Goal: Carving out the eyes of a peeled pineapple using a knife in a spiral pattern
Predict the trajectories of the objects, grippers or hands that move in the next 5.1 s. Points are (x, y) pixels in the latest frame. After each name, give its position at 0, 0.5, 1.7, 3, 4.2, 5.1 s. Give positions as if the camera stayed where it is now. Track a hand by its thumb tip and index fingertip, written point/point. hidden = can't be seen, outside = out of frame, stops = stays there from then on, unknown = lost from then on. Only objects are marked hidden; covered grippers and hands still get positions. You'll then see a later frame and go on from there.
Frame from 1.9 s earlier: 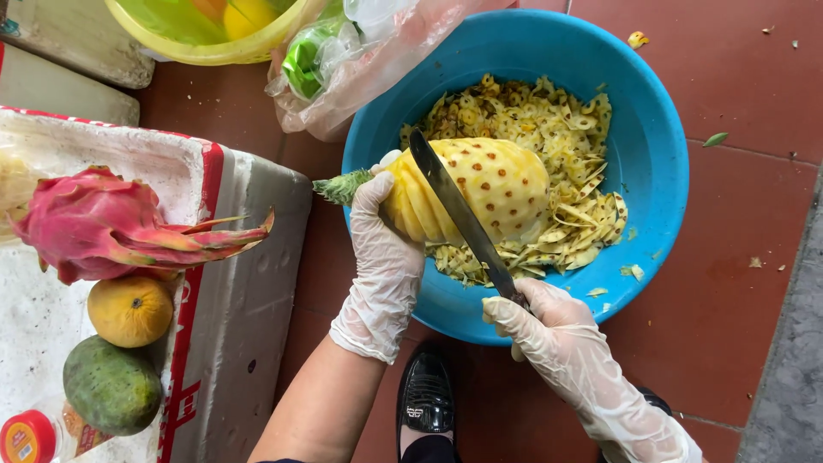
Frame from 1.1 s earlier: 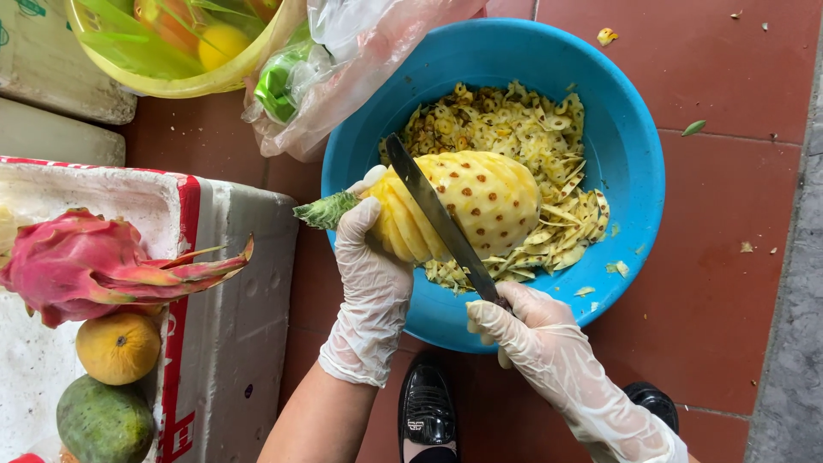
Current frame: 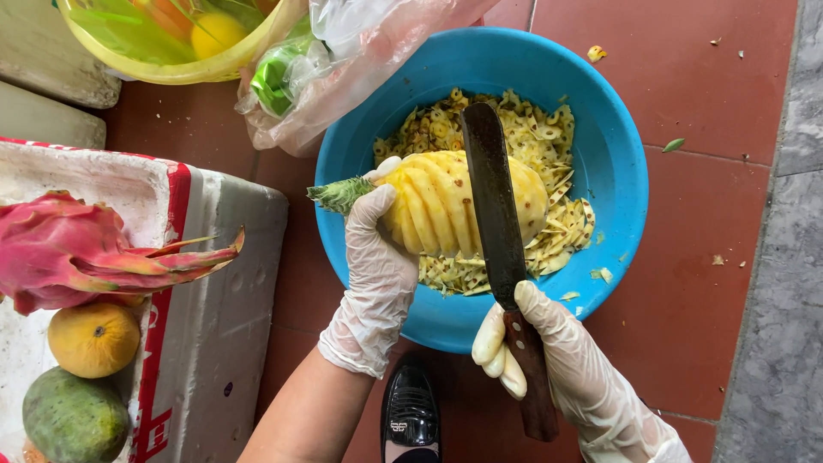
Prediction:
peeled pineapple: (458, 203) (475, 220) (442, 192) (446, 200) (413, 227) (421, 238)
wooden-handled knife: (507, 270) (513, 239) (490, 261) (514, 269) (510, 286) (457, 303)
left hand: (387, 194)/(384, 166) (422, 207)/(425, 169) (362, 188)/(375, 168) (369, 181)/(380, 171) (355, 225)/(352, 194) (340, 249)/(340, 205)
right hand: (522, 281)/(481, 355) (528, 242)/(487, 321) (490, 295)/(494, 318) (530, 284)/(499, 353) (506, 315)/(488, 360) (460, 343)/(462, 371)

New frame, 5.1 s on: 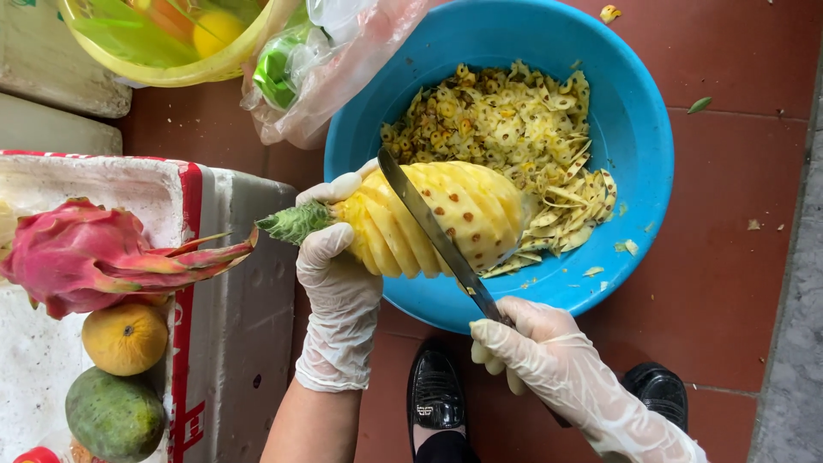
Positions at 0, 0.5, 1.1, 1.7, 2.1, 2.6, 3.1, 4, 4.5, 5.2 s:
peeled pineapple: (428, 217) (437, 224) (428, 215) (434, 222) (450, 226) (437, 218) (432, 212) (434, 206) (447, 213) (447, 209)
wooden-handled knife: (471, 283) (470, 271) (501, 287) (501, 284) (499, 266) (560, 246) (511, 287) (503, 289) (493, 269) (493, 297)
left hand: (347, 234)/(343, 189) (371, 253)/(366, 195) (352, 223)/(347, 187) (364, 236)/(357, 192) (383, 240)/(374, 195) (378, 224)/(369, 188) (375, 225)/(370, 171) (373, 215)/(357, 180) (388, 223)/(384, 182) (386, 222)/(377, 178)
right hand: (476, 322)/(480, 351) (470, 306)/(463, 351) (520, 300)/(489, 385) (523, 297)/(494, 389) (516, 268)/(488, 358) (574, 254)/(530, 330) (531, 285)/(507, 381) (525, 310)/(496, 390) (505, 270)/(483, 357) (489, 314)/(487, 363)

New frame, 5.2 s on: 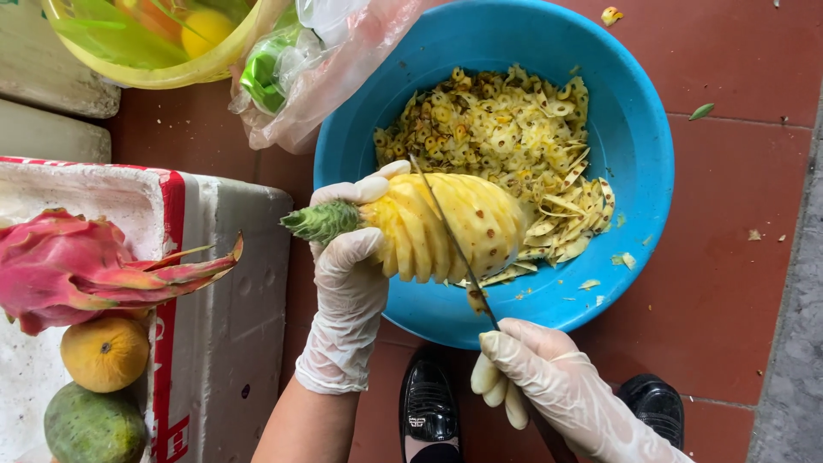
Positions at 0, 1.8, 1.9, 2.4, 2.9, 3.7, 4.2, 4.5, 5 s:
peeled pineapple: (440, 226) (402, 225) (403, 227) (403, 226) (403, 225) (435, 224) (413, 210) (403, 205) (405, 206)
wooden-handled knife: (489, 314) (748, 281) (685, 249) outside (760, 287) (606, 233) (500, 287) (487, 287) (484, 293)
left hand: (374, 240)/(366, 192) (349, 230)/(341, 198) (350, 231)/(341, 199) (351, 229)/(341, 198) (345, 227)/(339, 195) (351, 218)/(364, 195) (335, 222)/(331, 197) (323, 222)/(313, 187) (319, 229)/(305, 190)
right hand: (484, 331)/(482, 382) (775, 278)/(723, 341) (704, 231)/(668, 300) outside/(795, 406) (816, 291)/(805, 306) (617, 276)/(587, 290) (497, 326)/(520, 351) (480, 329)/(516, 354) (483, 328)/(488, 358)

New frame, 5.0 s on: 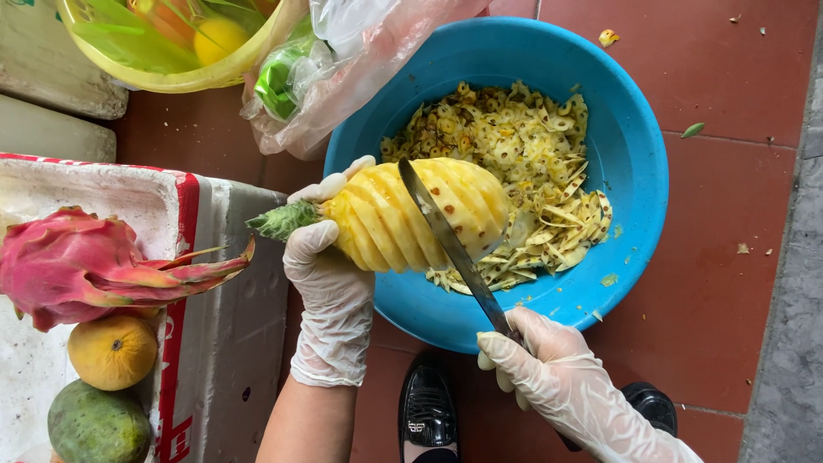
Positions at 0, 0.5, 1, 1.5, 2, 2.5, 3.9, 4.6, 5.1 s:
peeled pineapple: (413, 213) (432, 220) (440, 211) (441, 221) (442, 222) (443, 222) (468, 239) (432, 209) (436, 213)
wooden-handled knife: (485, 298) (486, 294) (489, 272) (535, 289) (528, 291) (531, 295) (535, 275) (511, 296) (516, 294)
left hand: (331, 233)/(318, 196) (345, 242)/(346, 188) (356, 247)/(356, 183) (365, 222)/(364, 194) (361, 220)/(361, 198) (363, 222)/(364, 196) (397, 240)/(404, 197) (356, 204)/(363, 193) (358, 203)/(361, 203)
right hand: (483, 332)/(487, 361) (488, 337)/(487, 367) (489, 313)/(475, 349) (552, 320)/(511, 375) (549, 308)/(508, 375) (551, 310)/(512, 375) (549, 274)/(512, 345) (511, 333)/(545, 349) (515, 329)/(552, 346)

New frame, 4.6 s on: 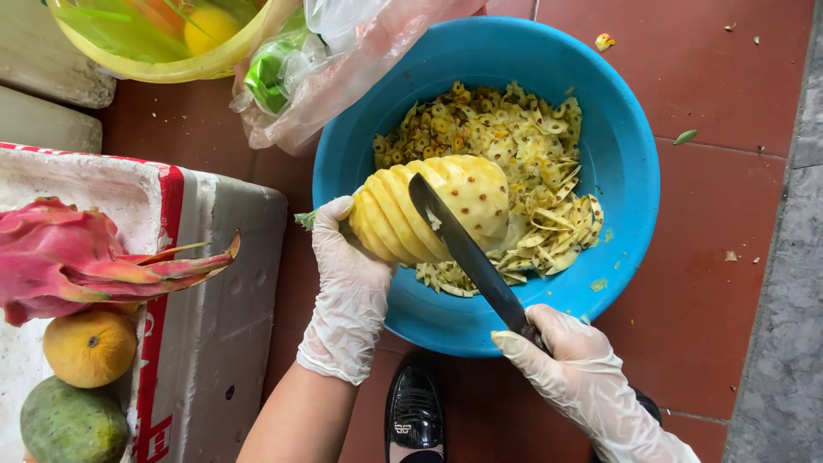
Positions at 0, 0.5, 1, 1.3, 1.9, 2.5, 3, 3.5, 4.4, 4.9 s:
peeled pineapple: (426, 208) (429, 212) (433, 213) (443, 210) (443, 217) (448, 219) (460, 219) (451, 207) (430, 207) (431, 208)
wooden-handled knife: (503, 298) (507, 296) (505, 289) (497, 269) (536, 285) (535, 284) (542, 279) (570, 260) (531, 286) (516, 282)
left hand: (348, 201)/(356, 190) (350, 200)/(354, 200) (355, 199)/(361, 190) (360, 204)/(364, 186) (367, 201)/(373, 193) (375, 195)/(377, 192) (385, 202)/(392, 188) (376, 195)/(381, 176) (356, 189)/(356, 191) (349, 198)/(359, 178)
right hand: (502, 336)/(535, 352) (506, 331)/(543, 349) (502, 322)/(529, 350) (495, 298)/(496, 327) (538, 312)/(518, 355) (548, 301)/(524, 356) (548, 287)/(522, 344) (571, 284)/(540, 326) (531, 316)/(560, 339) (512, 311)/(524, 344)

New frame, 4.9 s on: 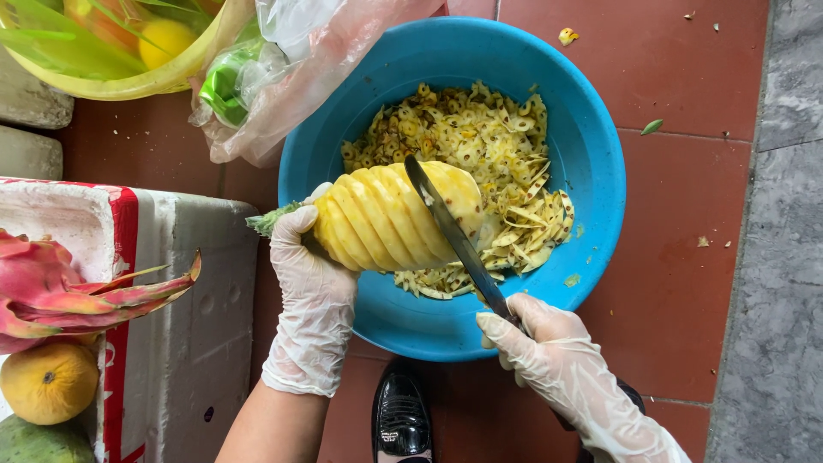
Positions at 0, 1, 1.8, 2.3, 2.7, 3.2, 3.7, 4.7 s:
peeled pineapple: (396, 216) (401, 217) (394, 216) (389, 219) (396, 219) (397, 228) (400, 233) (405, 219)
wooden-handled knife: (486, 286) (516, 295) (515, 290) (489, 291) (490, 303) (524, 294) (517, 281) (519, 298)
left hand: (310, 212)/(321, 190) (321, 210)/(333, 192) (315, 206)/(324, 200) (308, 208)/(313, 207) (310, 211)/(312, 214) (320, 212)/(322, 212) (327, 212)/(340, 199) (333, 199)/(348, 196)
right hand: (483, 316)/(497, 348) (529, 295)/(500, 365) (519, 326)/(548, 353) (492, 328)/(527, 357) (501, 354)/(496, 364) (547, 316)/(517, 384) (536, 289)/(512, 364) (521, 333)/(562, 344)

